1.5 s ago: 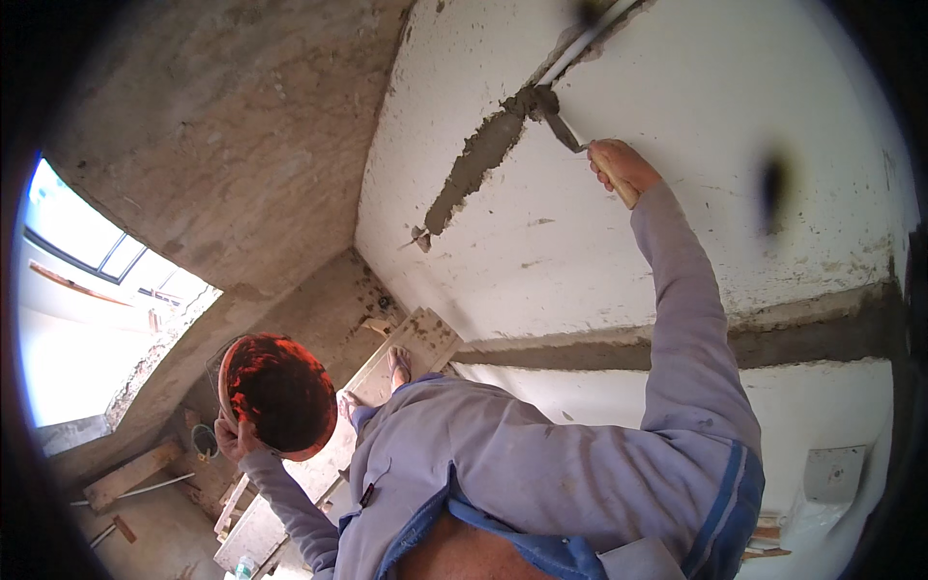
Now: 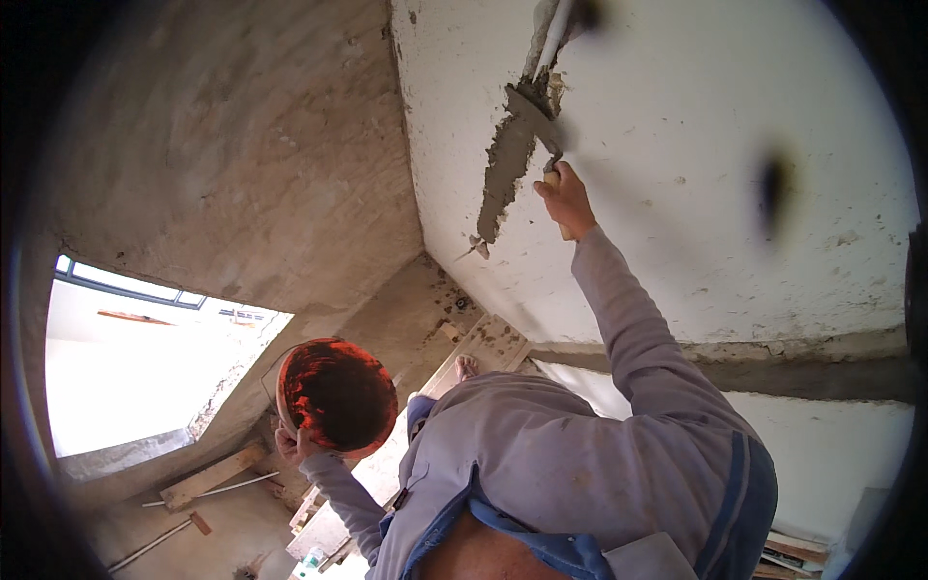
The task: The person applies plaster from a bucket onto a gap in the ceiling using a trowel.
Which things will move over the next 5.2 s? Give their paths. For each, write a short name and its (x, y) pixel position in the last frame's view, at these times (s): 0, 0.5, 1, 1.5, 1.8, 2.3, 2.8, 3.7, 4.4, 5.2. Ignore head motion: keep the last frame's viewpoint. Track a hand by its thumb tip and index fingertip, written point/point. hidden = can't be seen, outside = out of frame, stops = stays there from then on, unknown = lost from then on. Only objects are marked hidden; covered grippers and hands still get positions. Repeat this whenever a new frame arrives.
orange plaster bucket: (336, 397) (344, 405) (329, 407) (337, 402) (343, 406) (332, 387) (309, 370) (305, 381) (310, 384) (332, 376)
wooden-handled trowel: (545, 133) (567, 136) (543, 190) (553, 118) (566, 117) (561, 122) (343, 340) (360, 349) (349, 396) (588, 99)
left hand: (304, 430)/(295, 442) (311, 429)/(302, 437) (297, 432)/(288, 444) (308, 425)/(298, 434) (314, 431)/(304, 437) (304, 405)/(294, 389) (267, 378)/(257, 381) (271, 382)/(260, 385) (272, 396)/(263, 398) (297, 391)/(290, 400)
right hand: (536, 187)/(549, 176) (559, 178)/(556, 171) (540, 227)/(548, 232) (549, 165)/(563, 170) (543, 175)/(557, 175) (559, 193)/(569, 186) (393, 359)/(385, 344) (399, 355)/(404, 330) (416, 415)/(399, 395) (647, 140)/(635, 143)

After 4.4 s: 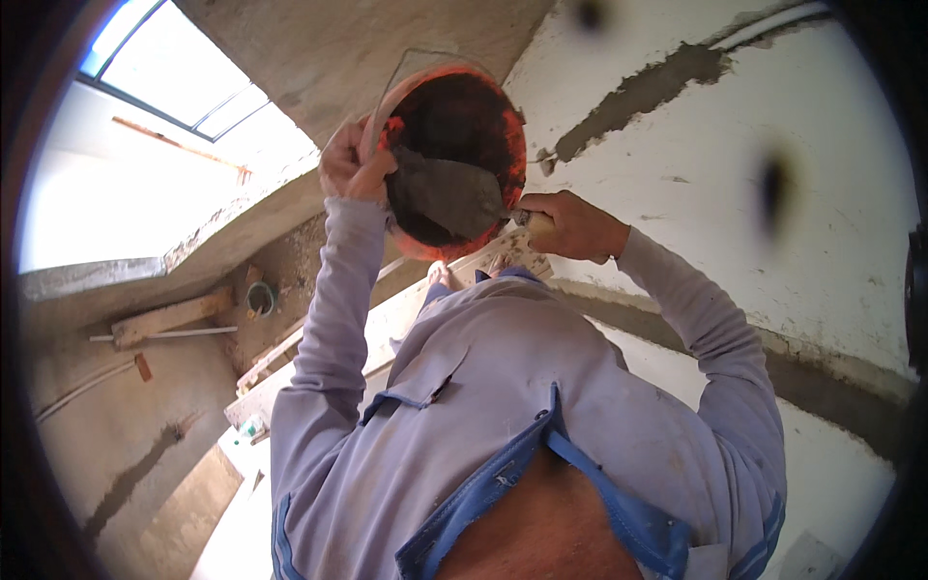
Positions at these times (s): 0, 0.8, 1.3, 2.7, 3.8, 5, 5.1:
orange plaster bucket: (448, 161) (414, 193) (412, 203) (442, 163) (520, 141) (553, 132) (562, 139)
wooden-handled trowel: (467, 200) (754, 90) (725, 85) (695, 98) (545, 144) (550, 161) (542, 169)
left hand: (386, 158)/(370, 157) (367, 194)/(353, 201) (364, 213)/(352, 216) (392, 159)/(389, 138) (461, 116)/(446, 111) (485, 115)/(474, 101) (492, 118)/(483, 102)
right hand: (540, 242)/(523, 219) (781, 136)/(770, 133) (739, 126)/(742, 123) (745, 141)/(749, 130) (598, 183)/(603, 184) (601, 198)/(606, 189) (586, 204)/(591, 197)

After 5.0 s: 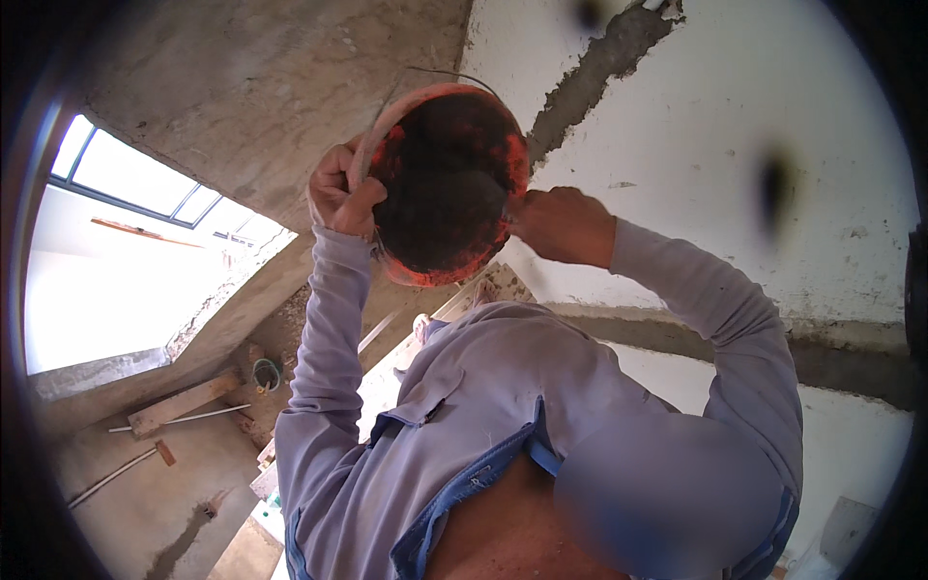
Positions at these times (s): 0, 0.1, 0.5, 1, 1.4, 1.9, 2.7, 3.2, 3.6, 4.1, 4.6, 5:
orange plaster bucket: (445, 184) (452, 190) (443, 172) (406, 173) (360, 243) (351, 278) (332, 301) (343, 298) (349, 285) (357, 279) (372, 273) (388, 254)
wooden-handled trowel: (464, 206) (459, 216) (433, 202) (481, 224) (619, 95) (686, 45) (657, 22) outside outside (692, 13) (657, 58) hidden
left hand: (377, 190)/(362, 182) (381, 193)/(367, 182) (367, 201)/(351, 190) (338, 216)/(330, 195) (320, 258)/(311, 254) (313, 294)/(300, 306) (305, 320)/(294, 329) (308, 321)/(300, 328) (316, 306)/(305, 310) (320, 301)/(313, 299) (333, 292)/(323, 294) (344, 264)/(333, 267)
right hand: (523, 227)/(529, 216) (510, 238)/(517, 228) (484, 246)/(486, 230) (561, 265)/(548, 238) (693, 121)/(683, 130) (725, 78)/(727, 71) (709, 50)/(710, 45) (761, 16)/(771, 21) (756, 22)/(762, 21) (725, 28)/(733, 28) (672, 91)/(686, 91) (792, 17)/(802, 20)

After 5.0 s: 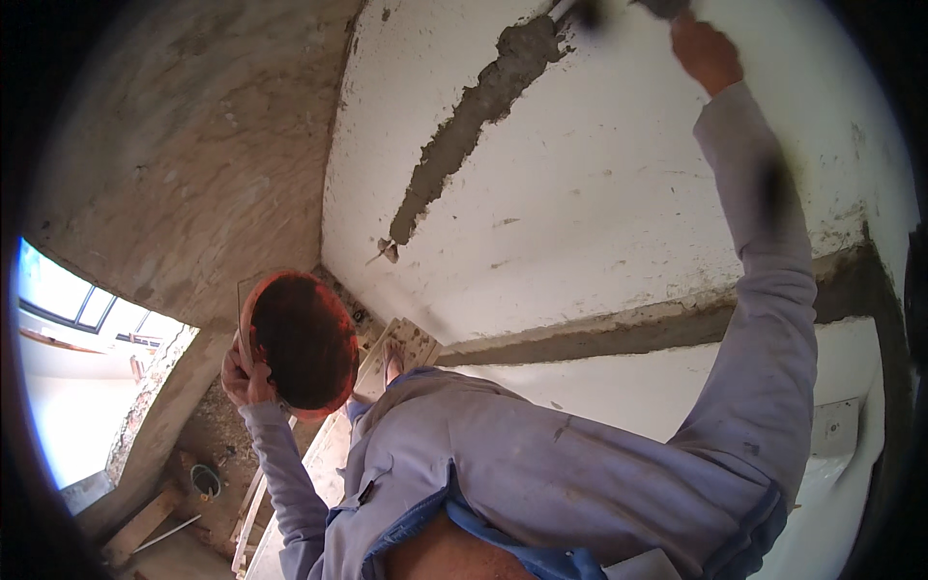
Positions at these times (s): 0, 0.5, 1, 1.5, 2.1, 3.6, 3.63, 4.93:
orange plaster bucket: (299, 344) (303, 287) (301, 270) (271, 276) (310, 280) (294, 323) (294, 323) (270, 351)
wooden-handled trowel: (667, 7) (388, 239) (312, 273) (305, 309) (323, 292) (602, 44) (597, 44) (578, 32)
left hand: (259, 364)/(249, 370) (242, 281)/(224, 291) (235, 276)/(220, 283) (202, 304)/(188, 315) (242, 302)/(222, 304) (253, 339)/(244, 356) (255, 338)/(245, 356) (235, 371)/(229, 385)
right hand: (667, 30)/(677, 30) (461, 262)/(452, 240) (369, 280)/(362, 276) (364, 298)/(374, 288) (377, 302)/(384, 288) (643, 71)/(650, 64) (637, 70)/(647, 65) (618, 55)/(620, 53)

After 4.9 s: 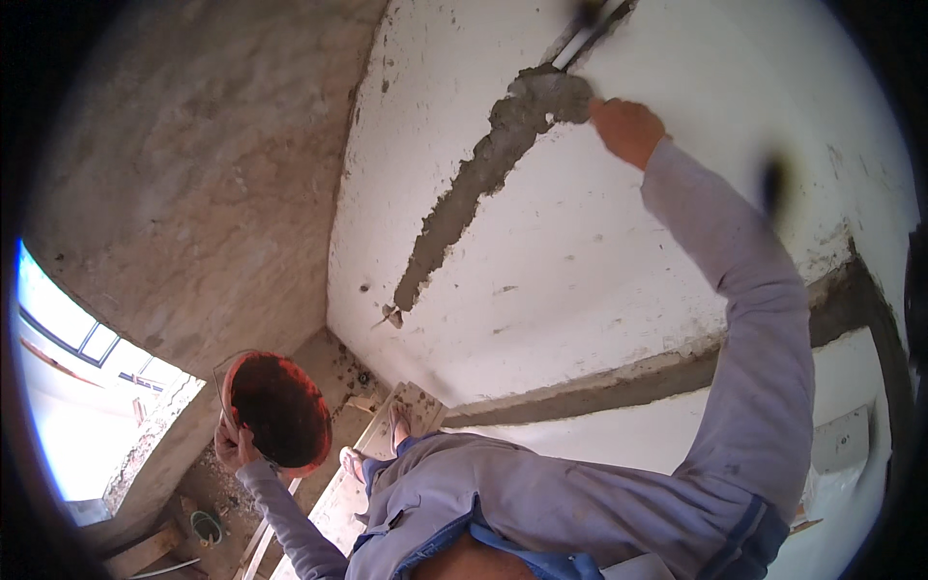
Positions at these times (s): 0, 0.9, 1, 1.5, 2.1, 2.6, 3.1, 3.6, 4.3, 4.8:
orange plaster bucket: (277, 413) (278, 438) (277, 442) (279, 421) (282, 414) (290, 396) (300, 365) (269, 462) (307, 574) outside
wooden-handled trowel: (567, 99) (627, 101) (596, 100) (620, 78) (624, 43) (645, 23) (344, 310) (289, 436) (248, 447) hidden
left hand: (242, 430)/(236, 442) (244, 459)/(237, 471) (245, 460)/(238, 473) (242, 437)/(239, 453) (248, 433)/(242, 440) (250, 399)/(247, 398) (241, 375)/(231, 383) (232, 474)/(223, 481) outside outside
right hand: (605, 119)/(607, 117) (654, 138)/(661, 133) (629, 141)/(636, 135) (659, 93)/(662, 89) (650, 82)/(653, 78) (678, 61)/(681, 51) (403, 330)/(394, 312) (330, 428)/(311, 422) (307, 424)/(283, 413) (327, 371)/(327, 368)

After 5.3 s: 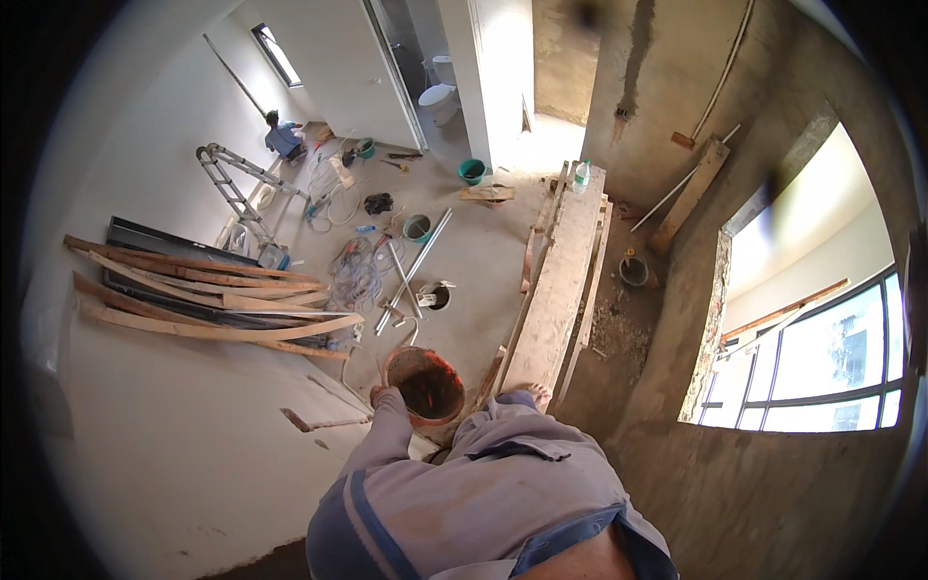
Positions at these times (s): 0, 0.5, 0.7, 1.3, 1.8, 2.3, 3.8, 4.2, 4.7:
orange plaster bucket: (423, 386) (420, 393) (423, 388) (431, 400) (433, 401) (439, 385) (683, 431) (691, 430) (707, 441)
wooden-handled trowel: hidden hidden hidden (634, 457) (631, 470) (619, 485) (707, 423) (718, 433) (718, 456)
left hand: (384, 385)/(390, 385) (397, 398)/(393, 401) (397, 391)/(392, 398) (402, 402)/(397, 407) (400, 398)/(395, 402) (410, 374)/(409, 379) (719, 375)/(698, 359) (726, 382)/(713, 367) (737, 399)/(725, 382)
right hand: (605, 477)/(606, 479) (606, 471)/(607, 473) (606, 471)/(606, 473) (608, 486)/(609, 487) (605, 496)/(606, 497) (592, 506)/(594, 506) (670, 489)/(692, 472) (667, 493)/(695, 476) (673, 482)/(687, 482)

